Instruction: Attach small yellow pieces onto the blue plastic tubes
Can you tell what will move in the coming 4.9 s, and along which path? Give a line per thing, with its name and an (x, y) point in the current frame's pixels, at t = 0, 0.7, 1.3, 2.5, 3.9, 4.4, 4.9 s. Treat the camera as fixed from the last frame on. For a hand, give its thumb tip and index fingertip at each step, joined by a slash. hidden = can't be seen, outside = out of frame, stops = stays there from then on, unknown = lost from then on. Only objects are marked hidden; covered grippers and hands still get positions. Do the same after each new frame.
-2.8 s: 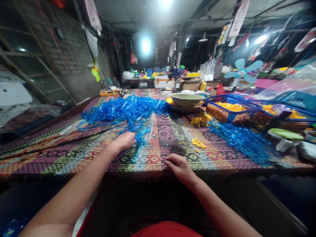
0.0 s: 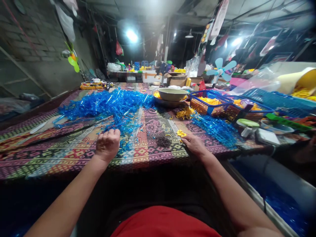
blue plastic tube half: hidden (140, 169) (143, 178) (141, 182) (137, 180) (139, 174) (134, 178)
small yellow plastic piece: hidden hidden (172, 149) (144, 165) (139, 161) (139, 158) (134, 160)
left hand: (117, 135)/(118, 137) (147, 161)/(144, 159) (151, 169)/(149, 166) (146, 166)/(146, 173) (140, 162)/(141, 167) (140, 159)/(141, 162) (136, 160)/(138, 165)
right hand: (182, 140)/(182, 142) (181, 142)/(181, 145) (173, 150)/(173, 150) (160, 146)/(159, 148) (148, 155)/(149, 152) (152, 157)/(147, 158) (153, 148)/(153, 150)

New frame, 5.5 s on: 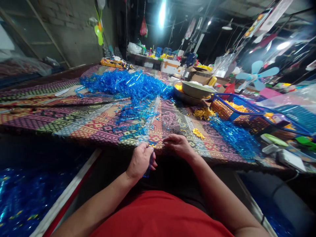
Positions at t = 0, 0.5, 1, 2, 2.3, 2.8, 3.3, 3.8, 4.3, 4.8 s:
blue plastic tube half: (150, 162) (151, 161) (157, 147) (160, 150) (162, 150) (164, 150) stops
small yellow plastic piece: (151, 145) (153, 144) (159, 147) (160, 151) (162, 152) (164, 153) stops
left hand: (154, 148)/(154, 152) (156, 145)/(156, 149) (157, 148)/(159, 151) (160, 153)/(162, 154) (162, 153)/(164, 156) (164, 155)/(167, 156) (165, 156)/(166, 161) (165, 153)/(166, 157) (166, 153)/(168, 158) (166, 155)/(167, 159)
right hand: (164, 144)/(163, 143) (166, 137)/(166, 136) (162, 148)/(163, 148) (165, 150)/(166, 151) (165, 150)/(167, 151) (167, 151)/(168, 152) (170, 154)/(166, 155) (173, 153)/(170, 153) (171, 157)/(167, 158) (171, 153)/(167, 151)

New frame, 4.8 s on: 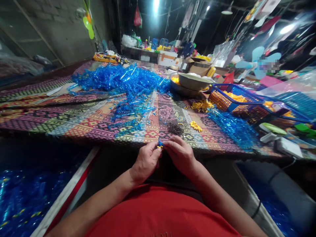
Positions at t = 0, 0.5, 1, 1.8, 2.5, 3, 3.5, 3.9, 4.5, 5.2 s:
blue plastic tube half: (159, 145) (158, 146) (151, 159) (137, 141) (148, 142) (152, 142) (125, 142) (113, 149) (117, 152) (132, 150)
small yellow plastic piece: (159, 147) (157, 146) (155, 146) (152, 144) (149, 143) (136, 140) (123, 138) (112, 135) (118, 137) (133, 138)
left hand: (161, 149)/(162, 153) (160, 148)/(163, 150) (156, 147)/(161, 149) (139, 144)/(142, 147) (149, 146)/(151, 149) (155, 146)/(158, 146) (130, 140)/(129, 142) (113, 136)/(114, 139) (118, 139)/(121, 142) (136, 142)/(133, 138)
right hand: (167, 146)/(162, 145) (164, 150)/(160, 151) (161, 148)/(157, 149) (143, 144)/(138, 145) (154, 144)/(151, 146) (159, 147)/(154, 147) (130, 145)/(130, 145) (130, 134)/(127, 132) (148, 130)/(145, 130) (150, 131)/(150, 122)

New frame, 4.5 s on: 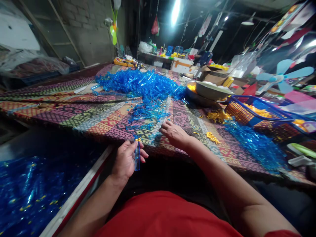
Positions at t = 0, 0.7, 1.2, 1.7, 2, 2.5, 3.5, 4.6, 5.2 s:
blue plastic tube half: (137, 154) (152, 154) (160, 157) (165, 159) (165, 159) (169, 153) (169, 159) (178, 155) (165, 148)
blue plastic tube half: hidden (165, 132) (174, 153) (179, 158) (179, 158) (177, 154) (184, 143) stops
small yellow plastic piece: (138, 140) (153, 142) (164, 145) (171, 148) (171, 149) (173, 148) (173, 145) (179, 153) (165, 147)
left hand: (139, 141)/(140, 144) (157, 147)/(153, 143) (166, 150)/(165, 144) (173, 152)/(172, 145) (174, 152)/(173, 144) (174, 152)/(174, 143) (176, 148)/(175, 150) (181, 157)/(182, 161) (168, 150)/(169, 155)
right hand: (165, 135)/(161, 135) (165, 136)/(165, 127) (176, 146)/(174, 136) (180, 153)/(177, 144) (180, 152)/(177, 143) (177, 152)/(177, 144) (185, 137)/(183, 138) (186, 157)/(184, 157) (187, 146)/(187, 149)

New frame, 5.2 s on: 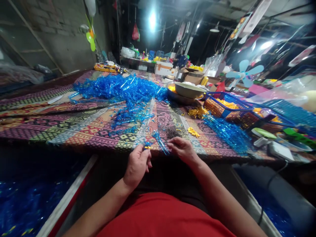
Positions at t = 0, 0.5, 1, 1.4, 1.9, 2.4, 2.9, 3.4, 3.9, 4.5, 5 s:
blue plastic tube half: (147, 149) (144, 162) (148, 162) (152, 159) (155, 156) (156, 152) (157, 151) (157, 150) (154, 155) (150, 149) (145, 142)
blue plastic tube half: (160, 142) (156, 135) (151, 148) (159, 155) (159, 153) (159, 149) (159, 148) (157, 146) (153, 153) (152, 148) (148, 142)
small yellow plastic piece: (147, 147) (145, 147) (150, 148) (154, 147) (157, 146) (159, 146) (159, 147) (159, 146) (158, 141) (151, 141) (145, 140)
left hand: (150, 150)/(152, 155) (147, 153)/(148, 151) (152, 154)/(155, 147) (155, 155)/(156, 146) (159, 154)/(159, 142) (160, 154)/(162, 144) (160, 155)/(163, 144) (160, 154)/(165, 146) (156, 148)/(156, 138) (159, 149)/(158, 143) (155, 142)/(154, 140)
right hand: (168, 144)/(169, 146) (158, 138)/(159, 137) (154, 150)/(153, 141) (163, 149)/(159, 143) (163, 149)/(160, 143) (161, 150)/(159, 146) (161, 150)/(160, 147) (160, 150)/(161, 150) (155, 149)/(155, 149) (152, 154)/(154, 154) (151, 158)/(151, 164)

